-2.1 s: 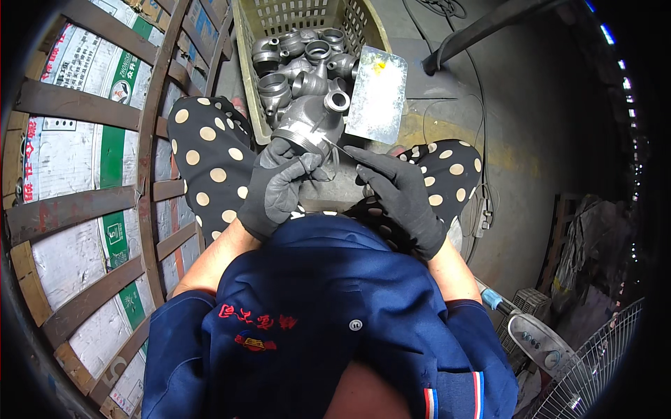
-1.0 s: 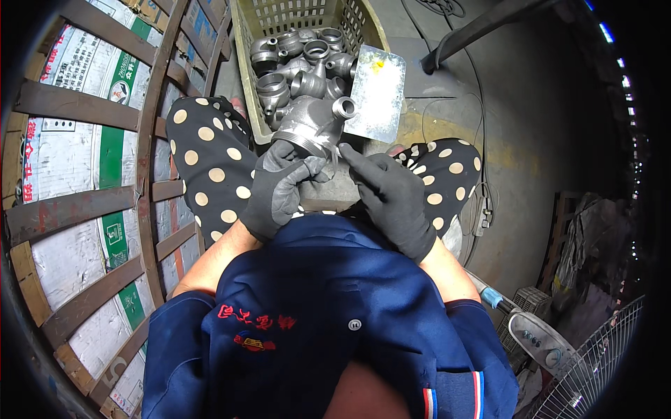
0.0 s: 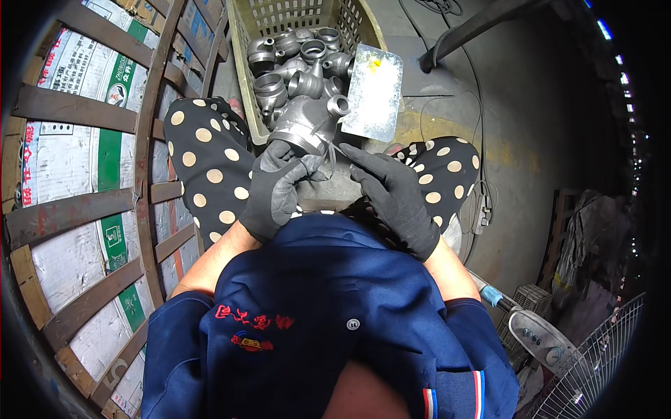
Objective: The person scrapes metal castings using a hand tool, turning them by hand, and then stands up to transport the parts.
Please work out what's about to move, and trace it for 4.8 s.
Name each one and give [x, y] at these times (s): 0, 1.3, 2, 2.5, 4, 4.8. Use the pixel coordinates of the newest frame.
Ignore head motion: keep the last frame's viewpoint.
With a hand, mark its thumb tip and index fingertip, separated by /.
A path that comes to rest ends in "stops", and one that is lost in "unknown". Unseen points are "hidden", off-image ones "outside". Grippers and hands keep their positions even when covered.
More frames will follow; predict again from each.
grey metal casting: [307, 125] [309, 125] [309, 125] [308, 126] [325, 142] [338, 153]
thin scraper blade: [333, 145] [328, 160] [333, 159] [334, 158] [408, 139] [387, 153]
left hand: [315, 157]/[315, 149] [314, 159]/[315, 148] [313, 157]/[316, 139] [312, 157]/[314, 136] [322, 172]/[328, 145] [334, 180]/[332, 124]
right hand: [360, 177]/[348, 149] [359, 182]/[343, 157] [362, 180]/[347, 151] [364, 179]/[349, 151] [370, 164]/[374, 124] [355, 161]/[357, 137]

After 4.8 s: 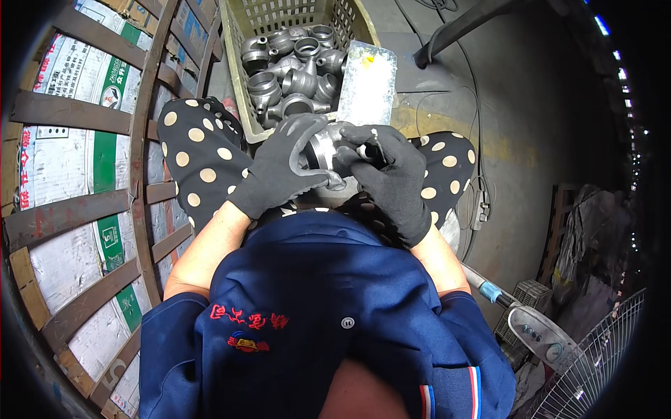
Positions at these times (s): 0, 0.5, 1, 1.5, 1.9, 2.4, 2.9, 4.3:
grey metal casting: [330, 150] [335, 164] [337, 164] [342, 158] [337, 132] [308, 138] [306, 150] [303, 144]
thin scraper blade: [379, 149] [383, 138] [383, 125] [396, 117] [424, 111] [383, 112] [347, 108] [330, 133]
left hand: [327, 177]/[324, 121] [323, 176]/[333, 143] [327, 180]/[328, 160] [326, 173]/[331, 164] [286, 151]/[292, 130] [261, 117]/[305, 111] [266, 122]/[305, 122] [259, 118]/[307, 124]
right hand: [347, 158]/[348, 133] [345, 154]/[350, 134] [342, 146]/[349, 129] [350, 136]/[355, 127] [377, 121]/[374, 114] [345, 132]/[343, 115] [324, 142]/[315, 113] [358, 166]/[345, 132]

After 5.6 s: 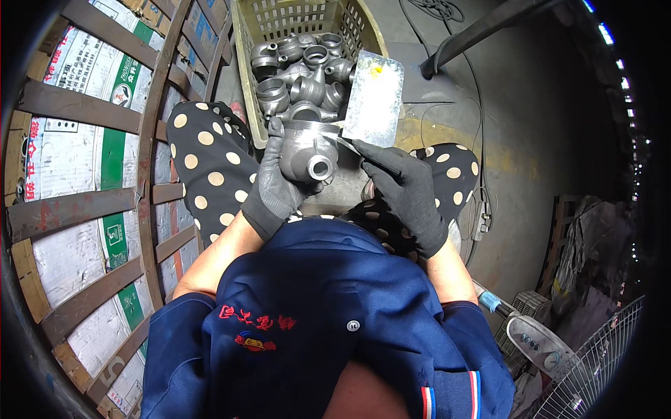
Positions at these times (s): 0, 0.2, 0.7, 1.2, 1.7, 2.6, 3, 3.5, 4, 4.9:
grey metal casting: [310, 153] [311, 153] [312, 153] [314, 157] [320, 163] [321, 165] [320, 163] [318, 161] [329, 146] [338, 175]
thin scraper blade: [345, 144] [342, 144] [339, 142] [374, 129] [365, 124] [360, 128] [374, 127] [367, 123] [391, 147] [375, 205]
left hand: [271, 128]/[312, 134] [270, 127]/[306, 128] [272, 126]/[309, 127] [277, 128]/[327, 136] [284, 127]/[329, 135] [287, 129]/[329, 136] [284, 132]/[330, 138] [277, 130]/[329, 139] [307, 141]/[326, 134] [333, 199]/[359, 140]
right hand: [370, 168]/[360, 142] [365, 168]/[356, 141] [362, 168]/[351, 141] [367, 155]/[361, 133] [346, 155]/[337, 147] [345, 160]/[336, 155] [347, 159]/[337, 141] [348, 151]/[339, 135] [348, 164]/[347, 144] [365, 209]/[344, 191]

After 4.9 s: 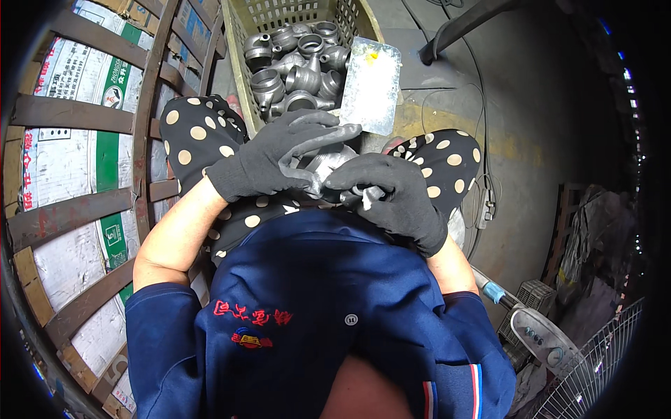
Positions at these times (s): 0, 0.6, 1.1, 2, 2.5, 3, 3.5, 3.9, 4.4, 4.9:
grey metal casting: [330, 166] [336, 155] [334, 147] [316, 166] stops
thin scraper blade: [369, 195] [385, 167] [403, 126] [359, 166] [357, 174] [348, 167] [347, 158] [344, 162] stops
left hand: [326, 190]/[351, 128] [307, 173]/[310, 127] [324, 170]/[334, 138] [302, 180]/[317, 162] [304, 184]/[321, 169] [301, 180]/[318, 168] [302, 183]/[319, 169] [299, 182]/[314, 169] [302, 186]/[317, 174] [304, 184]/[317, 164]
right hand: [360, 200]/[337, 181] [361, 182]/[350, 162] [371, 167]/[367, 111] [394, 162]/[375, 153] [386, 169]/[373, 169] [386, 177]/[362, 155] [388, 175]/[363, 150] [376, 175]/[357, 155] [390, 181]/[356, 155] [386, 172]/[359, 158]

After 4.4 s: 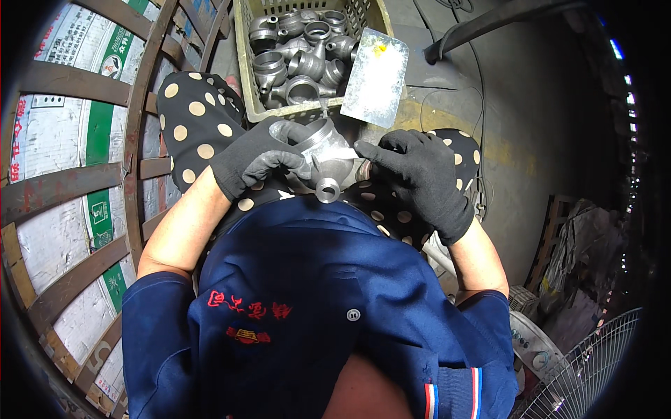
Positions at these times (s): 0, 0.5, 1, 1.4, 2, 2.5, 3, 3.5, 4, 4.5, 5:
grey metal casting: [325, 157] [322, 154] [322, 158] [321, 156] [321, 154] [303, 105] [311, 114] [307, 116] [316, 128] [318, 137] [322, 143]
thin scraper blade: [345, 153] [348, 153] [348, 158] [337, 162] [361, 163] [401, 89] [401, 79] [386, 88] [342, 130] [337, 140] [346, 151]
left hand: [303, 170]/[319, 160] [305, 169]/[319, 150] [307, 173]/[321, 153] [306, 170]/[321, 154] [313, 160]/[318, 154] [293, 123]/[301, 103] [302, 134]/[309, 112] [299, 134]/[303, 121] [303, 145]/[315, 129] [309, 149]/[320, 132] [309, 155]/[320, 139]
right hand: [392, 174]/[362, 144] [390, 163]/[365, 147] [387, 177]/[364, 150] [382, 187]/[359, 159] [389, 161]/[379, 153] [409, 103]/[405, 91] [408, 89]/[405, 78] [396, 94]/[386, 84] [374, 150]/[359, 123] [390, 162]/[356, 132] [393, 162]/[361, 142]

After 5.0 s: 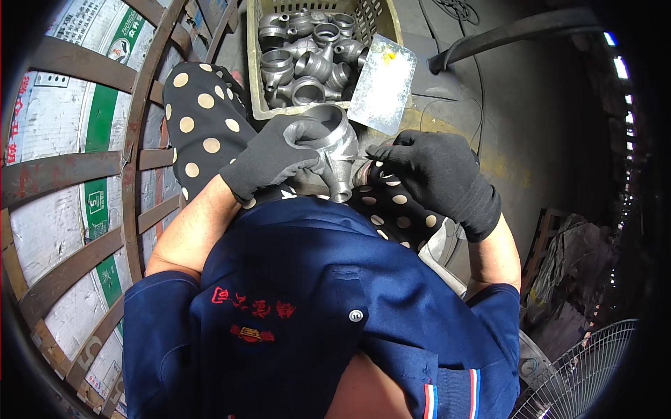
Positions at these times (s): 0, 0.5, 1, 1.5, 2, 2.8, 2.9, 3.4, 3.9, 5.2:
grey metal casting: [330, 147] [332, 146] [334, 153] [332, 153] [333, 155] [329, 126] [321, 122] [310, 102] [301, 103] [301, 107]
thin scraper blade: [355, 156] [351, 153] [360, 159] [359, 151] [362, 150] [410, 102] [405, 100] [341, 114] [338, 118] [323, 127]
left hand: [317, 158]/[329, 142] [317, 155]/[326, 141] [319, 164]/[332, 146] [316, 163]/[331, 144] [318, 162]/[334, 145] [288, 98]/[310, 97] [301, 95]/[332, 104] [271, 81]/[314, 86] [260, 78]/[304, 81] [263, 73]/[308, 78]
right hand: [400, 171]/[370, 149] [400, 172]/[370, 150] [393, 161]/[378, 150] [397, 153]/[379, 142] [397, 169]/[375, 140] [361, 130]/[358, 125] [357, 122]/[354, 118] [373, 149]/[366, 118] [375, 160]/[361, 117] [358, 161]/[337, 134]

